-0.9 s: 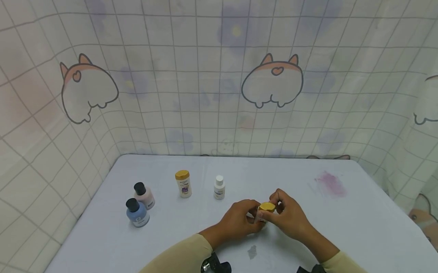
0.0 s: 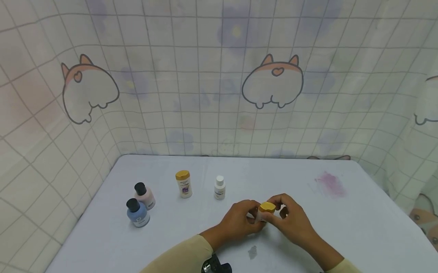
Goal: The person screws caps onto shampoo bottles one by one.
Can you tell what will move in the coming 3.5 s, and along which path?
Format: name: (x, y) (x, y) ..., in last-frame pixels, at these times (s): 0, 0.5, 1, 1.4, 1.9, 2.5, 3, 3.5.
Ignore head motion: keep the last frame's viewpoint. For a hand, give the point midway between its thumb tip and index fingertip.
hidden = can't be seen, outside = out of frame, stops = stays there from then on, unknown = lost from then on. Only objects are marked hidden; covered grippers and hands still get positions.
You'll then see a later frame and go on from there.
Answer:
white bottle with yellow cap: (265, 213) (265, 213) (265, 213) (265, 211) (262, 204) (262, 195) (262, 190) (263, 190)
left hand: (262, 213) (262, 213) (262, 214) (262, 213) (259, 204) (259, 196) (259, 191) (259, 192)
right hand: (263, 206) (263, 207) (264, 206) (267, 204) (275, 202) (279, 199) stops

